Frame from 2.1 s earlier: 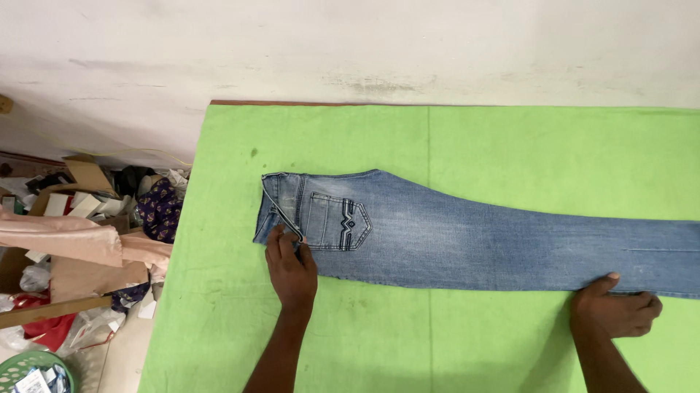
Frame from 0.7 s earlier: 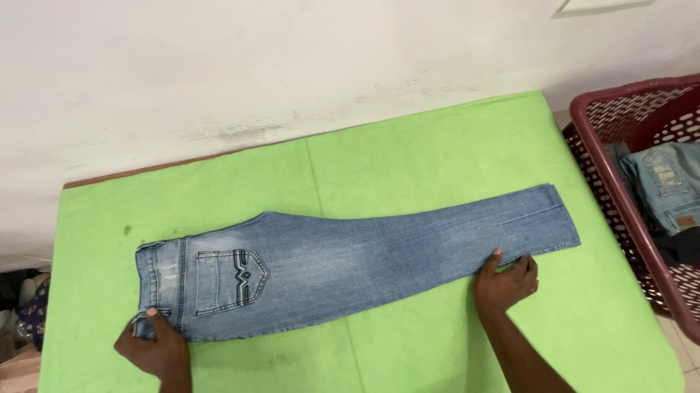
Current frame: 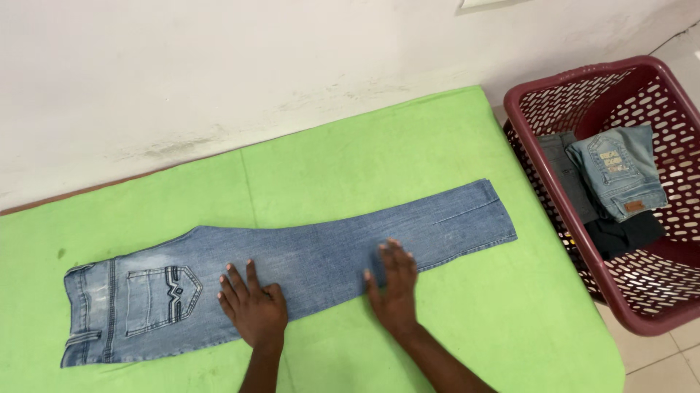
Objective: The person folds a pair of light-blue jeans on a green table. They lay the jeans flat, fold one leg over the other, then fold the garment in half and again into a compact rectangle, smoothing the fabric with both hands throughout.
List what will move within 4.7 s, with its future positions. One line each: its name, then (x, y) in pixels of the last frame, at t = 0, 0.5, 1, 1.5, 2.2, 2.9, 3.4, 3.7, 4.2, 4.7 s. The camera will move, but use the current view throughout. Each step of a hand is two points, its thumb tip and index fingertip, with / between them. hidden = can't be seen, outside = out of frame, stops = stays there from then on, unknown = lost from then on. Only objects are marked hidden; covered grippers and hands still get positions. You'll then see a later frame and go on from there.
light-blue jeans: (293, 271) (293, 271) (293, 271) (293, 271) (293, 271) (293, 271) (291, 277) (291, 276) (290, 274) (262, 276)
left hand: (266, 287)/(248, 263) (267, 288)/(250, 265) (266, 288)/(249, 270) (265, 288)/(249, 270) (265, 291)/(247, 274) (266, 290)/(250, 274) (332, 255)/(295, 240) (445, 220)/(409, 191) (433, 211)/(407, 193) (393, 216)/(411, 208)
right hand: (370, 273)/(386, 245) (365, 273)/(371, 227) (448, 204)/(447, 181) (450, 199)/(451, 196) (377, 262)/(377, 217) (487, 209)/(514, 192) (494, 218)/(514, 209) (495, 217)/(515, 209) (496, 213)/(512, 206) (433, 247)/(440, 223)

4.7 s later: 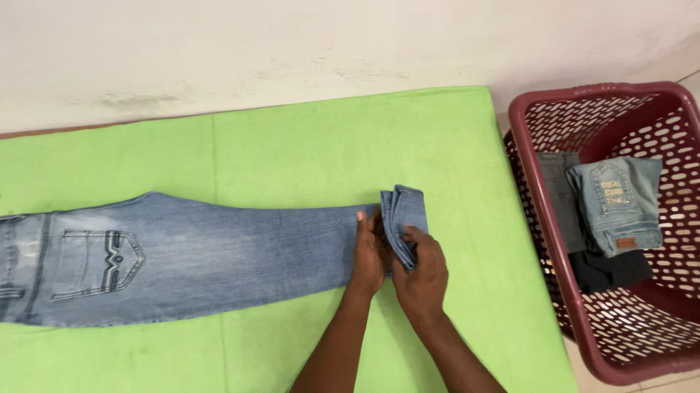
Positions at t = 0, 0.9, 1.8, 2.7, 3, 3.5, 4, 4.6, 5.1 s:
light-blue jeans: (213, 258) (190, 262) (191, 261) (226, 262) (246, 270) (259, 273) (260, 273) (256, 275) (226, 275)
left hand: (362, 213)/(385, 207) (356, 241)/(344, 208) (224, 281)/(216, 251) (59, 313)/(51, 309) (90, 333)/(82, 331) (142, 319)/(80, 346) (318, 285)/(282, 218) (299, 246)/(280, 222) (284, 237)/(290, 228)
right hand: (399, 254)/(410, 229) (351, 221)/(364, 188) (386, 259)/(404, 243) (410, 251)/(416, 253) (430, 240)/(436, 242) (443, 252)/(451, 254) (446, 255)/(455, 255) (447, 257)/(457, 258) (396, 253)/(410, 248)

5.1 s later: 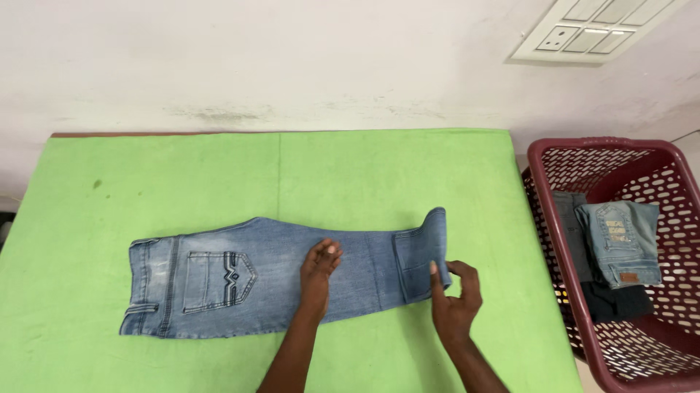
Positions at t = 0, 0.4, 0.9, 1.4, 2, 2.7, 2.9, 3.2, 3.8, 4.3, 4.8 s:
light-blue jeans: (290, 275) (261, 283) (256, 286) (255, 288) (255, 288) (264, 289) (259, 289) (199, 296) (211, 290) (211, 295) (218, 296)
left hand: (329, 247)/(330, 239) (318, 266)/(321, 263) (346, 272)/(340, 247) (343, 271)/(326, 238) (228, 266)/(225, 214) (238, 261)/(244, 239) (236, 269)/(242, 254) (232, 276)/(250, 268) (246, 276)/(246, 271) (235, 282)/(218, 261) (154, 308)/(106, 305)
right hand: (433, 270)/(445, 267) (311, 333)/(312, 305) (348, 269)/(356, 241) (353, 272)/(367, 241) (357, 274)/(373, 242) (383, 270)/(402, 259) (372, 267)/(383, 264) (265, 283)/(285, 264) (233, 297)/(239, 266) (247, 300)/(249, 266) (295, 280)/(319, 258)

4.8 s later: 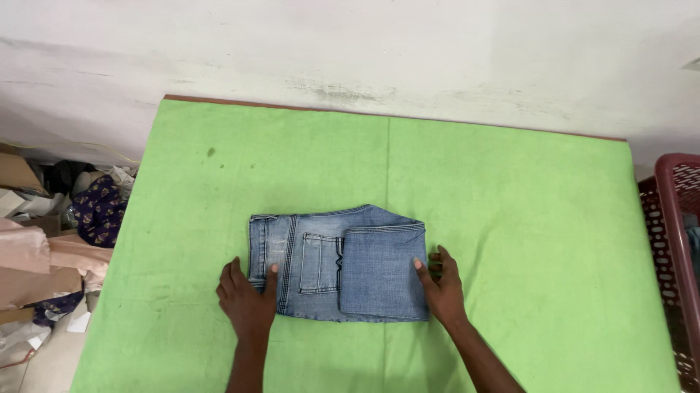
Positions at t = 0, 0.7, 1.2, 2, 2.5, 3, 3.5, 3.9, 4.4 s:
light-blue jeans: (339, 266) (379, 264) (455, 261) (464, 267) (488, 264) (514, 265) stops
left hand: (278, 268)/(237, 258) (312, 269)/(294, 268) (384, 266)/(370, 258) (393, 274)/(365, 259) (444, 259)/(432, 251) (569, 285)/(549, 263) (549, 283)/(537, 251) (541, 290)/(526, 267) (542, 297)/(526, 271)
right hand: (414, 263)/(436, 244) (449, 265)/(452, 263) (519, 264)/(540, 252) (443, 263)/(460, 228) (487, 283)/(503, 252) (558, 270)/(530, 261) (554, 260)/(563, 246) (512, 253)/(510, 219) (505, 243)/(504, 205)

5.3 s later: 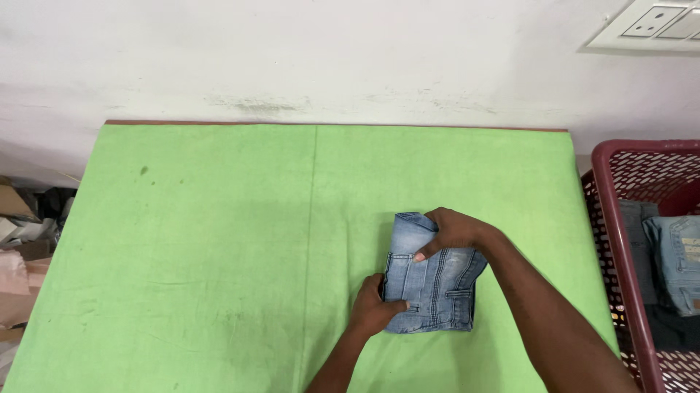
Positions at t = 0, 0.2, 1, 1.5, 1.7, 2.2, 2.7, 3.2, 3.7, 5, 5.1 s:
light-blue jeans: (432, 275) (426, 262) (360, 274) (364, 279) stops
left hand: (407, 305)/(391, 279) (393, 293)/(379, 266) (338, 327)/(348, 306) (366, 284)/(351, 246) (363, 282)/(349, 246) (354, 273)/(338, 247) (353, 273)/(341, 248) (353, 271)/(340, 243) (349, 233)/(340, 209) (351, 270)/(340, 244) (351, 271)/(341, 245)
right hand: (419, 263)/(419, 237) (427, 260)/(429, 235) (418, 301)/(408, 287) (324, 277)/(341, 237) (323, 277)/(336, 237) (363, 250)/(371, 221) (357, 270)/(368, 241) (363, 269)/(360, 248) (366, 263)/(362, 242) (438, 300)/(447, 290) (427, 312)/(435, 305)

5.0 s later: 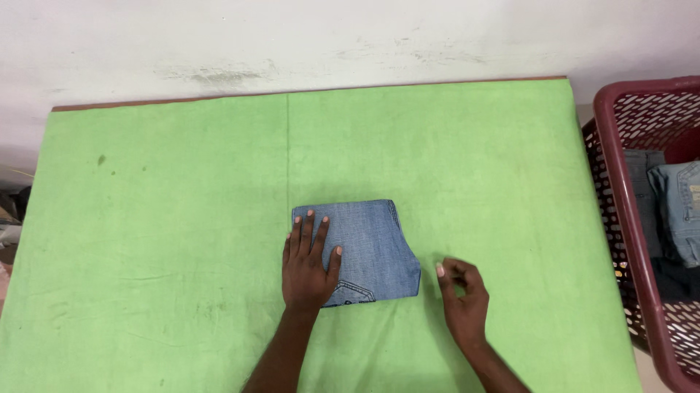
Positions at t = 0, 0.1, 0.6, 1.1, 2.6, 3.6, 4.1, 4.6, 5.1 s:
right hand: (432, 273)/(441, 261) (421, 285)/(429, 277) (413, 275)/(413, 273) (416, 270)/(408, 268) (335, 251)/(341, 215) (331, 251)/(338, 212) (379, 242)/(408, 207) (328, 250)/(336, 214) (364, 253)/(380, 213)

